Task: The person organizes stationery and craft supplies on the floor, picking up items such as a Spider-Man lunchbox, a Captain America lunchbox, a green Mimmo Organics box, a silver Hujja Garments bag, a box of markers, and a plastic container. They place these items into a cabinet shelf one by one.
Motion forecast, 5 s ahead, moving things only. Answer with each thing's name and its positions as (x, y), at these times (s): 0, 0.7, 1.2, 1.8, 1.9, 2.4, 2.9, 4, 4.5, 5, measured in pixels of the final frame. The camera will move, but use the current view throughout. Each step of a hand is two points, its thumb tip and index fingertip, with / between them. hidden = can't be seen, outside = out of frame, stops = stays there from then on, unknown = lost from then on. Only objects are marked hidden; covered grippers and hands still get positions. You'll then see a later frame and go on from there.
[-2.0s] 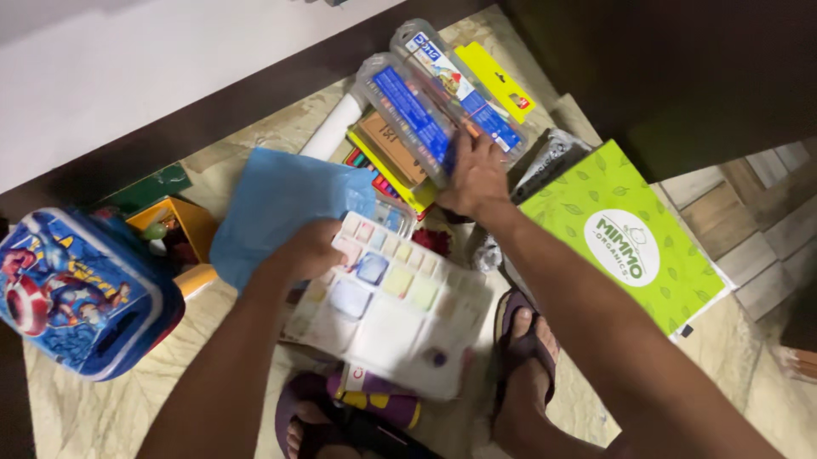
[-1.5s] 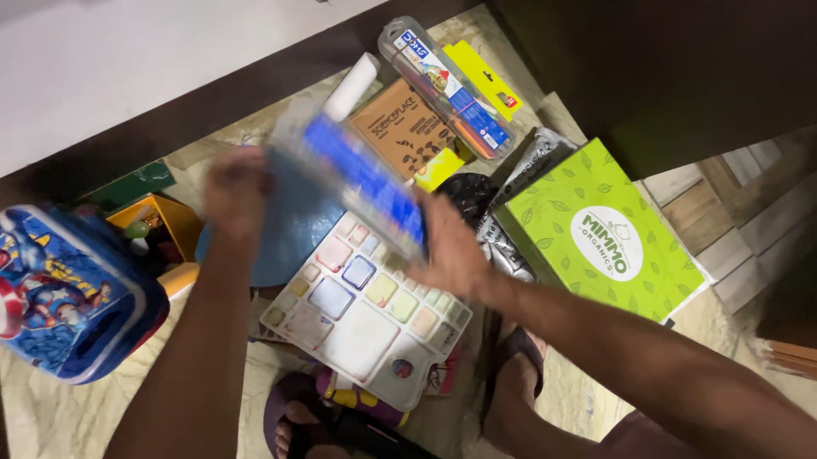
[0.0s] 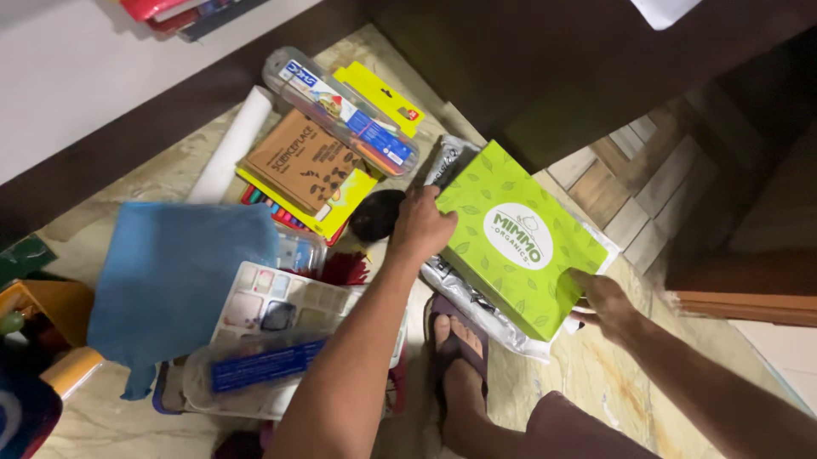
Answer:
green Mimmo Organics box: (518, 237) (517, 238) (466, 260) (302, 295) (296, 294) (303, 284) (306, 285) (313, 260) stops
silver Ahuja Garments bag: (466, 287) (466, 287) (466, 287) (466, 287) (466, 287) (496, 244) (502, 244) (514, 240) (514, 262) (566, 239)
left hand: (452, 212)/(432, 188) (444, 212)/(417, 215) (387, 227)/(390, 218) (224, 252)/(234, 244) (218, 250)/(229, 248) (236, 250)/(231, 253) (244, 249)/(241, 242) (446, 321)/(451, 290) (543, 333)/(492, 277) (415, 246)/(426, 229)
right hand: (574, 270)/(566, 280) (576, 272)/(556, 266) (552, 254)/(522, 257) (413, 284)/(416, 282) (445, 261)/(445, 251) (541, 254)/(550, 275) (549, 261)/(548, 279) (632, 215)/(605, 219) (606, 175)/(590, 178) (719, 133)/(700, 156)

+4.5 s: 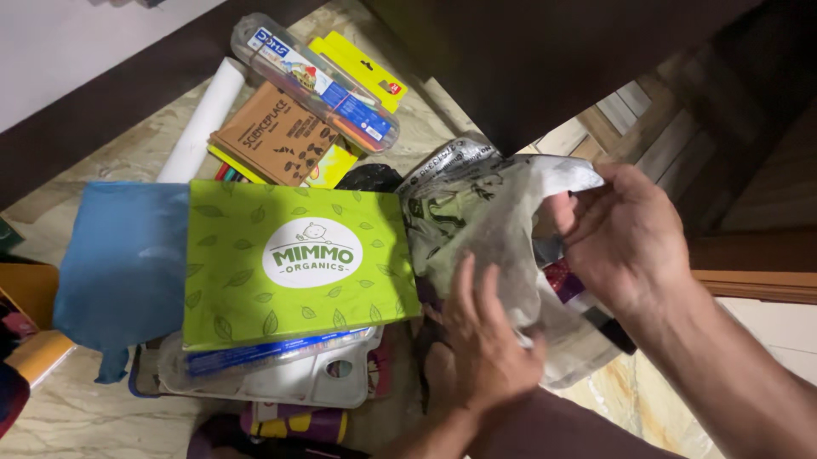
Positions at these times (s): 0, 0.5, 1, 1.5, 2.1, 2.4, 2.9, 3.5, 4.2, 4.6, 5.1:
silver Ahuja Garments bag: (511, 249) (589, 233) (580, 194) (588, 170) (580, 159) (585, 141) (627, 105) (663, 147) (672, 199) (769, 181) (655, 171)
left hand: (535, 319)/(488, 263) (414, 233)/(426, 217) (415, 140)/(422, 131) (443, 101)/(447, 96) (421, 66)/(421, 60) (399, 55)/(402, 48) (440, 211)/(425, 76) (453, 119)/(461, 106) (532, 247)/(539, 187) (522, 244)/(526, 188) (479, 171)/(473, 160)
right hand: (610, 163)/(595, 166) (737, 127)/(714, 151) (712, 169)/(685, 171) (591, 240)/(622, 151) (649, 189)/(627, 191) (585, 227)/(584, 189) (631, 236)/(673, 248) (621, 182)/(617, 168) (599, 171)/(590, 174) (547, 248)/(555, 189) (564, 218)/(598, 144)

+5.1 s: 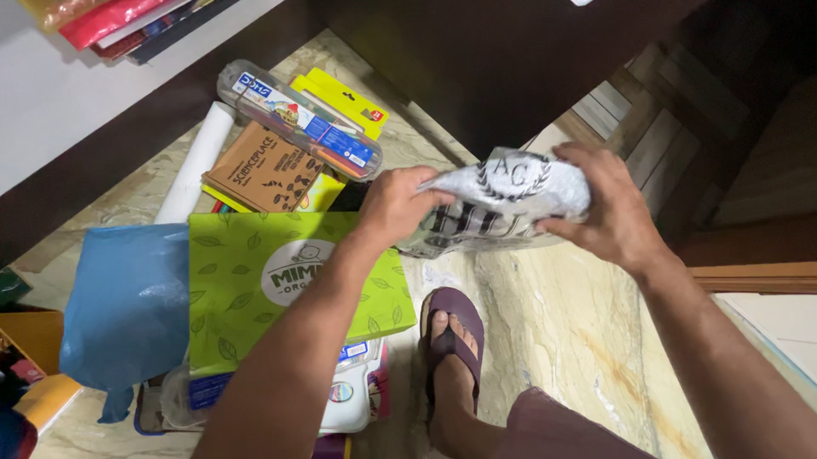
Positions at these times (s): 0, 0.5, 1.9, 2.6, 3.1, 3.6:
silver Ahuja Garments bag: (498, 204) (566, 169) (378, 221) (247, 88) outside outside
left hand: (451, 198)/(445, 188) (472, 121)/(480, 126) (316, 252)/(312, 213) (135, 114)/(113, 85) outside outside
right hand: (541, 230)/(557, 157) (637, 207)/(630, 149) (432, 114)/(442, 46) outside/(383, 23) outside outside

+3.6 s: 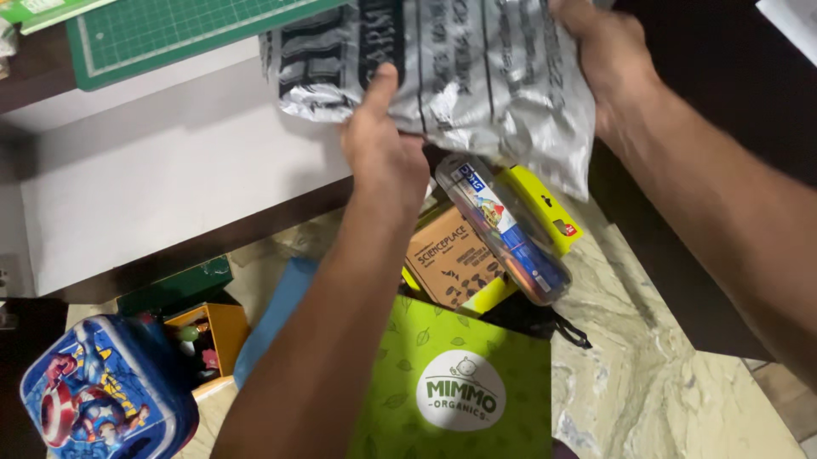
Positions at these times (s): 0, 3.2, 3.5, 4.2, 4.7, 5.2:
silver Ahuja Garments bag: (440, 64) (280, 32) (318, 30) (408, 27) (407, 33) (402, 62)
left hand: (382, 68)/(388, 67) (377, 25)/(372, 20) unknown

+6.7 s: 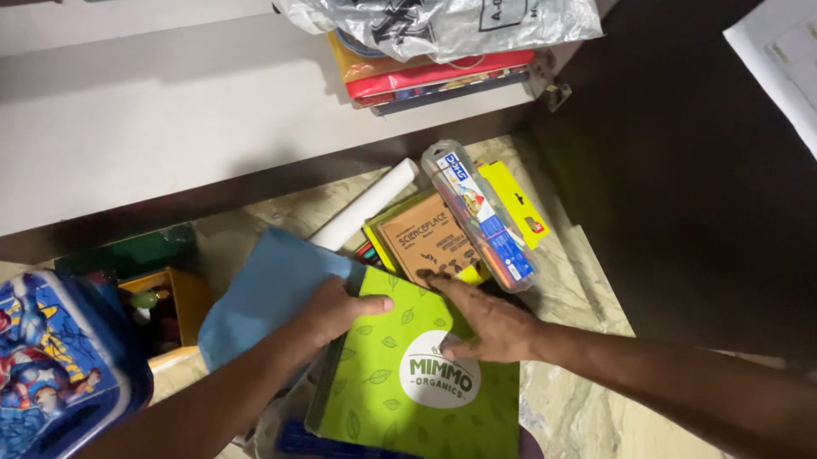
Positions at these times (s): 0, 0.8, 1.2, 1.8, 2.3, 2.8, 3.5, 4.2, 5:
green Mimmo Organics box: (429, 368) (425, 267) (452, 234) (470, 141) (517, 116) (525, 135) (527, 87) (523, 127) (509, 171)
left hand: (386, 306)/(386, 303) (306, 214)/(331, 208) (315, 203)/(340, 192) (301, 136)/(351, 130) (301, 108)/(314, 99) (447, 53)/outside (481, 67)/outside (474, 73)/outside (459, 68)/(464, 5)
right hand: (447, 357)/(430, 275) (544, 239)/(520, 229) (613, 178)/(550, 190) (764, 184)/(589, 167) (626, 168)/(585, 144) (648, 134)/(588, 112) (643, 88)/(593, 73) (637, 109)/(578, 90) (623, 117)/(561, 118)

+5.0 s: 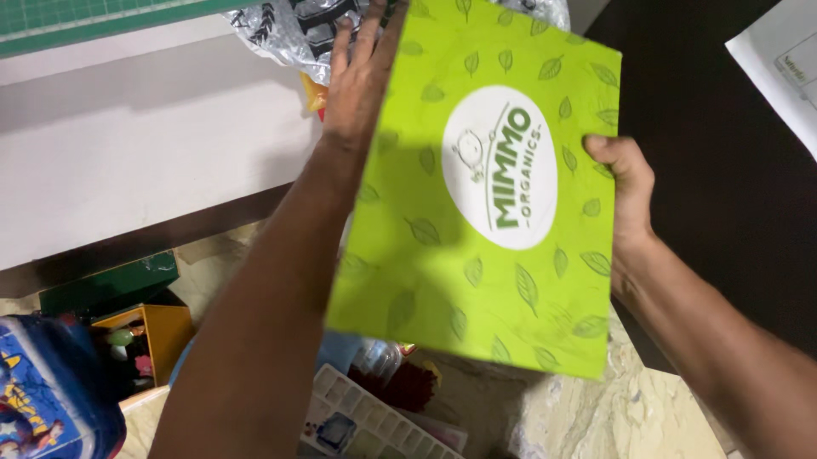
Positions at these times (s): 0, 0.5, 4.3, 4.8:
green Mimmo Organics box: (488, 181) (461, 121) hidden hidden
silver Ahuja Garments bag: (332, 28) (332, 28) (389, 31) hidden
left hand: (429, 82)/(430, 18) (402, 114)/(382, 70) (386, 31)/outside unknown
right hand: (591, 138)/(533, 134) (572, 95)/(521, 76) unknown

